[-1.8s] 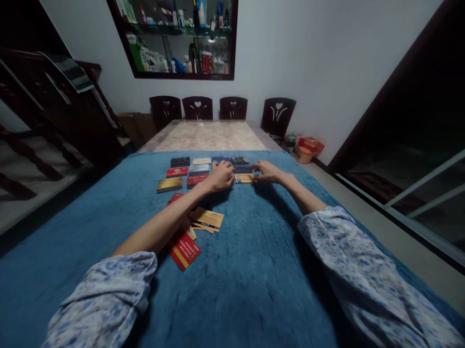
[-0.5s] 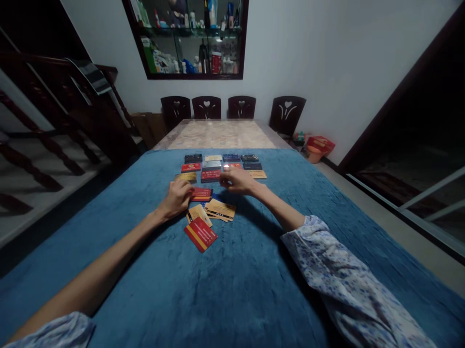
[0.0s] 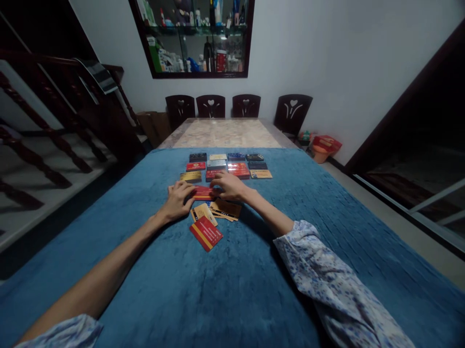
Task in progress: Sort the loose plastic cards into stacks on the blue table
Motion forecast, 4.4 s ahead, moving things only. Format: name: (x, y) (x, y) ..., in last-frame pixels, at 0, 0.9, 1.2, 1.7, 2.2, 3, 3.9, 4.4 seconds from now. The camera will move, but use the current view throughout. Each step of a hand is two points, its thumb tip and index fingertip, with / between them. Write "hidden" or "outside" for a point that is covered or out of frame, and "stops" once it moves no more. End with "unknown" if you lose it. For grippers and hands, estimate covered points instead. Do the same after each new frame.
red card with white lettering: (204, 192) (200, 192) (198, 191) (195, 192) (198, 192) (198, 194) (200, 194) (203, 192)
right hand: (214, 193)/(211, 189) (212, 199)/(213, 198) (212, 194)/(213, 197) (211, 188)/(208, 191) (213, 188)/(206, 184) (212, 199)/(210, 192) (213, 200)/(211, 193) (216, 197)/(215, 190)

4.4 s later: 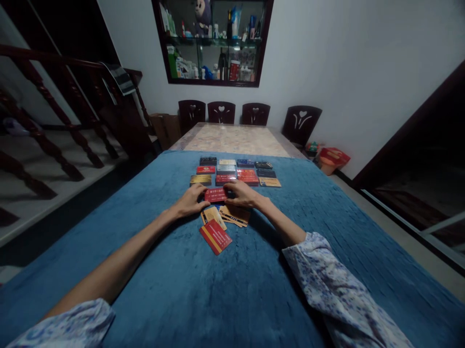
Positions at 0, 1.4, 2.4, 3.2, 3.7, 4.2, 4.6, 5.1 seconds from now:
red card with white lettering: (215, 195) (226, 177) stops
left hand: (209, 202)/(210, 193) (219, 183)/(219, 178) (219, 185)/(218, 180) (219, 185)/(219, 178) (212, 185)/(216, 178) (205, 201)/(210, 197) (200, 212)/(206, 208) (206, 233)/(214, 226)
right hand: (225, 201)/(224, 194) (235, 183)/(235, 180) (235, 184)/(235, 182) (234, 184)/(234, 181) (237, 182)/(231, 179) (232, 194)/(230, 194) (227, 207)/(228, 207) (218, 233)/(222, 226)

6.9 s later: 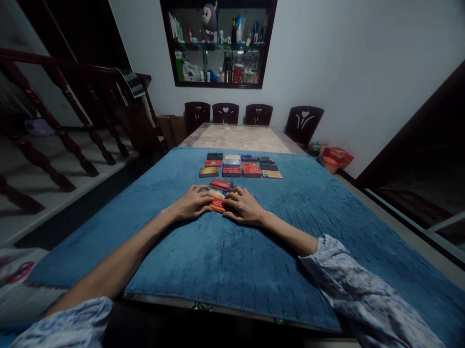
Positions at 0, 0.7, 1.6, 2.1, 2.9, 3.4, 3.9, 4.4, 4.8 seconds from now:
red card with gold stripe: (217, 205) (220, 198) (219, 196) (220, 197) (222, 196) (228, 196) (237, 187) (245, 173) (249, 168)
left hand: (210, 208)/(217, 202) (211, 198)/(216, 198) (211, 202)/(217, 188) (212, 205)/(216, 191) (215, 204)/(218, 194) (219, 204)/(226, 193) (229, 195)/(231, 187) (237, 182)/(239, 174) (242, 176)/(242, 172)
right hand: (222, 215)/(221, 206) (228, 199)/(224, 199) (229, 204)/(224, 187) (229, 204)/(225, 188) (231, 205)/(227, 192) (236, 205)/(236, 198) (246, 195)/(244, 190) (253, 183)/(252, 178) (256, 177)/(257, 173)

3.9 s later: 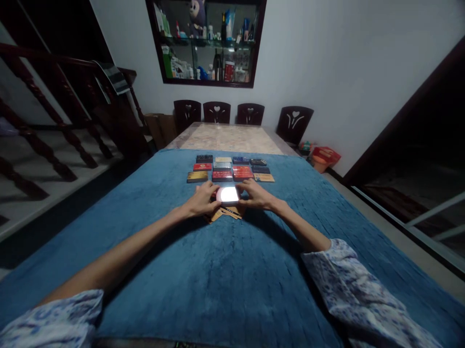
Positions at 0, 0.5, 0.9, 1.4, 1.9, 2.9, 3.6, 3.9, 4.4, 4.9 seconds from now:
red card with gold stripe: (227, 194) (236, 178) (241, 172) stops
left hand: (219, 202)/(222, 193) (228, 187)/(230, 178) (233, 181)/(234, 176) (237, 179)/(238, 173) (236, 179)/(235, 177) (235, 181)/(233, 179) (232, 176)/(235, 172) (226, 175)/(228, 176) (210, 188)/(211, 191) (195, 200)/(198, 202)
right hand: (238, 202)/(236, 196) (245, 188)/(244, 183) (249, 181)/(249, 177) (252, 179)/(251, 175) (250, 180)/(250, 175) (253, 181)/(249, 177) (252, 178)/(248, 171) (248, 176)/(244, 173) (234, 190)/(231, 193) (218, 204)/(218, 203)

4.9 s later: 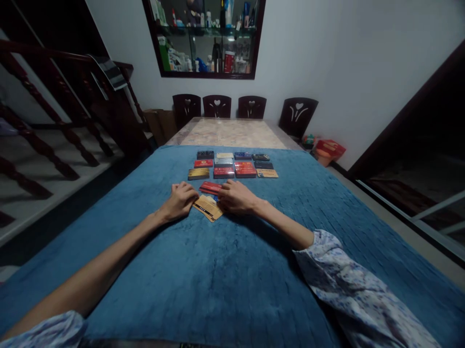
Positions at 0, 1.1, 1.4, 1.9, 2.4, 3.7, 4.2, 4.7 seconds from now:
tan card with black stripe: (209, 207) (203, 208) (204, 207) (203, 202) (201, 200) (205, 202) stops
left hand: (196, 198)/(199, 200) (194, 212)/(200, 209) (195, 212)/(198, 211) (195, 203)/(197, 205) (192, 202)/(200, 196) (196, 209)/(201, 192) stops
right hand: (220, 202)/(220, 201) (207, 219)/(210, 214) (205, 215)/(209, 213) (211, 206)/(208, 204) (214, 203)/(207, 196) (212, 209)/(212, 192) (212, 210)/(214, 195) (215, 210)/(216, 196)

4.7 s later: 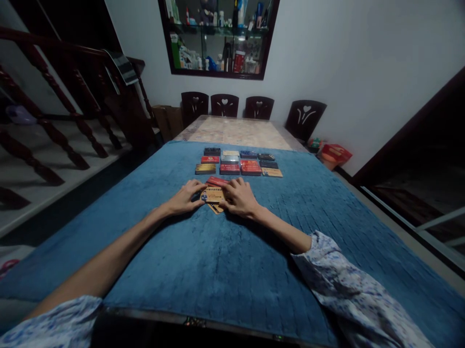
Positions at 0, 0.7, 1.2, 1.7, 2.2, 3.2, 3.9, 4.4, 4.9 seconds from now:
tan card with black stripe: (214, 194) (225, 194) (243, 190) (262, 186) (273, 177) (274, 169) stops
left hand: (205, 201)/(210, 188) (215, 201)/(221, 189) (233, 197)/(235, 187) (250, 192)/(251, 185) (262, 184)/(262, 179) (263, 173)/(263, 172) (261, 175)/(263, 172) (262, 175)/(263, 172) (257, 172)/(263, 168)
right hand: (219, 203)/(221, 190) (231, 201)/(231, 189) (249, 197)/(247, 186) (265, 194)/(264, 184) (277, 186)/(275, 178) (277, 177)/(275, 170) (279, 175)/(274, 174) (279, 174)/(275, 174) (279, 173)/(277, 168)

